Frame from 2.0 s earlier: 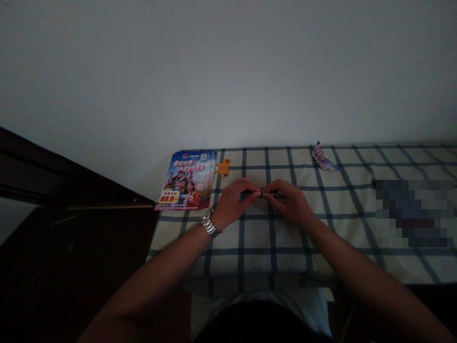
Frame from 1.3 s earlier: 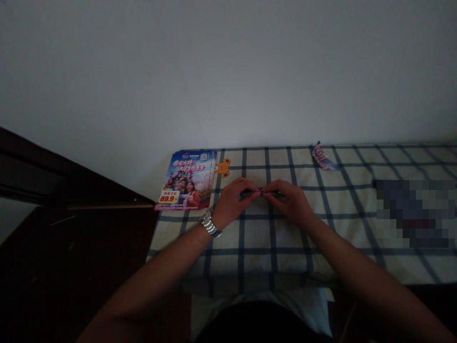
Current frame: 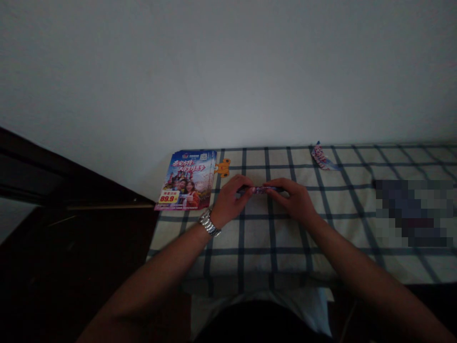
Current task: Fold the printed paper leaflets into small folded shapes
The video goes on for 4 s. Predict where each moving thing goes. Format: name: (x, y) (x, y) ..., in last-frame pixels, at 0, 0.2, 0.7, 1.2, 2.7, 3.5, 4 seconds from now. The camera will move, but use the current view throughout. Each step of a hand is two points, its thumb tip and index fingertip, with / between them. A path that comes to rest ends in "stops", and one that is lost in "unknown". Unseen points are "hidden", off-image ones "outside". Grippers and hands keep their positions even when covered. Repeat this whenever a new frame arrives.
left hand: (254, 189)/(253, 190) (253, 190)/(252, 190) (259, 193)/(259, 193) (257, 191)/(257, 191) (256, 197)/(259, 193) (251, 195)/(259, 192) (250, 198)/(260, 194)
right hand: (267, 192)/(264, 187) (268, 192)/(265, 187) (266, 195)/(262, 192) (269, 192)/(265, 190) (267, 193)/(264, 187) (269, 190)/(265, 188) (276, 185)/(275, 186)

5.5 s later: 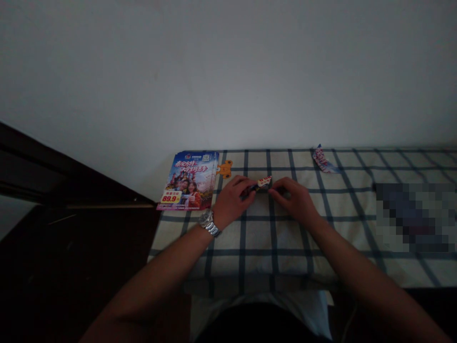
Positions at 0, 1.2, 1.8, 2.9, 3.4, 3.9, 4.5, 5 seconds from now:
folded leaflet paper boat: (262, 185) (265, 189) (265, 188) (265, 187) (264, 194) stops
left hand: (254, 192)/(258, 184) (264, 197)/(263, 190) (262, 196)/(263, 187) (257, 191)/(258, 183) (260, 196)/(260, 191) (263, 196)/(263, 191) (265, 199)/(263, 187) (265, 199)/(263, 188)
right hand: (271, 191)/(273, 192) (266, 195)/(269, 189) (267, 195)/(269, 188) (270, 190)/(270, 187) (266, 196)/(266, 183) (266, 194)/(266, 180) (266, 198)/(267, 183) (266, 198)/(269, 186)

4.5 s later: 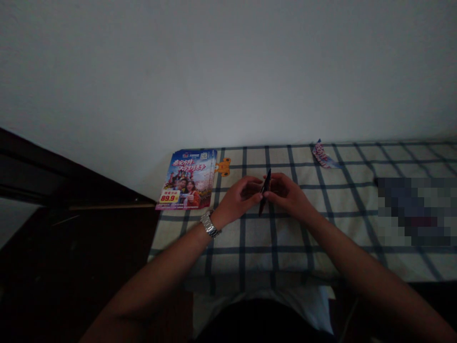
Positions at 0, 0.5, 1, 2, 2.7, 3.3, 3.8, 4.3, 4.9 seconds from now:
folded leaflet paper boat: (265, 191) (264, 192) (264, 192) (263, 194) (262, 197) (262, 199) (262, 199) (264, 200) (257, 186)
left hand: (264, 196)/(262, 185) (264, 197)/(262, 185) (265, 196)/(261, 185) (263, 193)/(259, 186) (258, 194)/(253, 197) (255, 197)/(249, 199) (254, 197)/(249, 199) (260, 191)/(260, 185) (249, 180)/(247, 175)
right hand: (264, 195)/(265, 180) (264, 196)/(268, 184) (265, 196)/(269, 182) (265, 195)/(266, 182) (265, 194)/(271, 193) (266, 197)/(270, 195) (266, 196)/(271, 194) (266, 195)/(268, 194) (270, 190)/(270, 182)

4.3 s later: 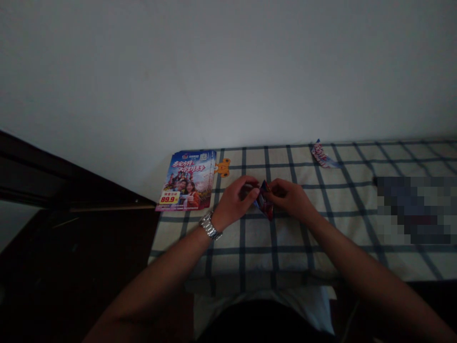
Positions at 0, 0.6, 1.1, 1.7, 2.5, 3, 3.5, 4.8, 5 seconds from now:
folded leaflet paper boat: (264, 200) (257, 186) (254, 180) (258, 185) (258, 188) (259, 186) stops
left hand: (260, 191)/(259, 185) (249, 181)/(246, 175) (245, 179)/(241, 176) (253, 188)/(254, 181) (252, 190)/(255, 184) (252, 190)/(253, 185) (254, 190)/(257, 186) (252, 188)/(252, 183) (252, 189)/(253, 184)
right hand: (265, 195)/(268, 194) (269, 190)/(269, 182) (274, 186)/(272, 185) (270, 193)/(263, 186) (267, 196)/(260, 187) (272, 191)/(270, 188) (272, 190)/(270, 184) (298, 169)/(297, 164) (309, 165)/(310, 159)

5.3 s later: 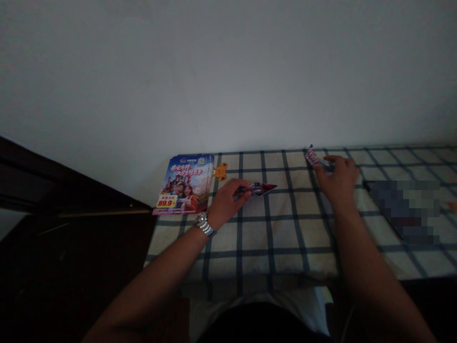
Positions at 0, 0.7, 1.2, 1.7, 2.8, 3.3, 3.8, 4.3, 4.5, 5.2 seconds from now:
folded leaflet boat with pink lettering: (315, 160) (317, 163) (296, 162) (273, 172) (258, 187) (258, 188) (258, 189) (257, 190) stops
left hand: (249, 193)/(250, 188) (249, 191)/(250, 187) (248, 191)/(248, 185) (248, 191)/(248, 185) (247, 191)/(245, 181) (248, 190)/(243, 177) (247, 190)/(245, 174) (244, 186)/(246, 182) (245, 187)/(246, 183) (245, 187)/(246, 187)
right hand: (318, 166)/(325, 159) (318, 169)/(321, 168) (301, 169)/(303, 167) (282, 181)/(285, 173) (273, 191)/(273, 186) (272, 190)/(273, 185) (272, 192)/(271, 189) (272, 193)/(268, 191) (270, 195)/(265, 193) (267, 200)/(262, 189)

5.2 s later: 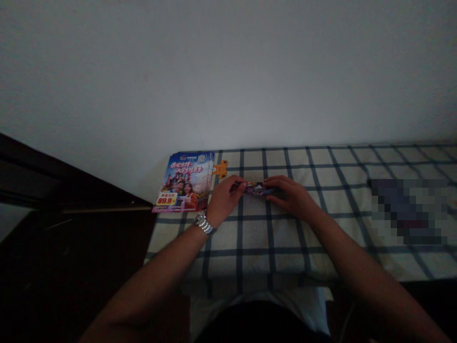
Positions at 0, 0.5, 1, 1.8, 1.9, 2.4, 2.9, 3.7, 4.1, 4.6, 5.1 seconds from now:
folded leaflet paper boat: (257, 187) (259, 185) (260, 186) (268, 182) (275, 174) (307, 156) (319, 156) stops
folded leaflet boat with pink lettering: (258, 191) (260, 190) (261, 190) (267, 185) (274, 177) (306, 159) (317, 159) stops
left hand: (246, 185)/(247, 185) (255, 195)/(253, 180) (254, 195)/(254, 181) (255, 196)/(252, 171) (252, 192)/(250, 172) (251, 196)/(254, 184) (251, 197)/(254, 185) (251, 197)/(254, 186) (251, 197)/(254, 186) (250, 197)/(254, 186) (236, 201)/(241, 189)
right hand: (268, 199)/(263, 187) (270, 197)/(266, 183) (270, 197)/(265, 182) (280, 186)/(277, 183) (286, 180)/(284, 177) (314, 166)/(314, 159) (318, 166)/(321, 159) (304, 170)/(303, 162) (277, 194)/(271, 180) (273, 197)/(268, 185) (273, 196)/(269, 185)

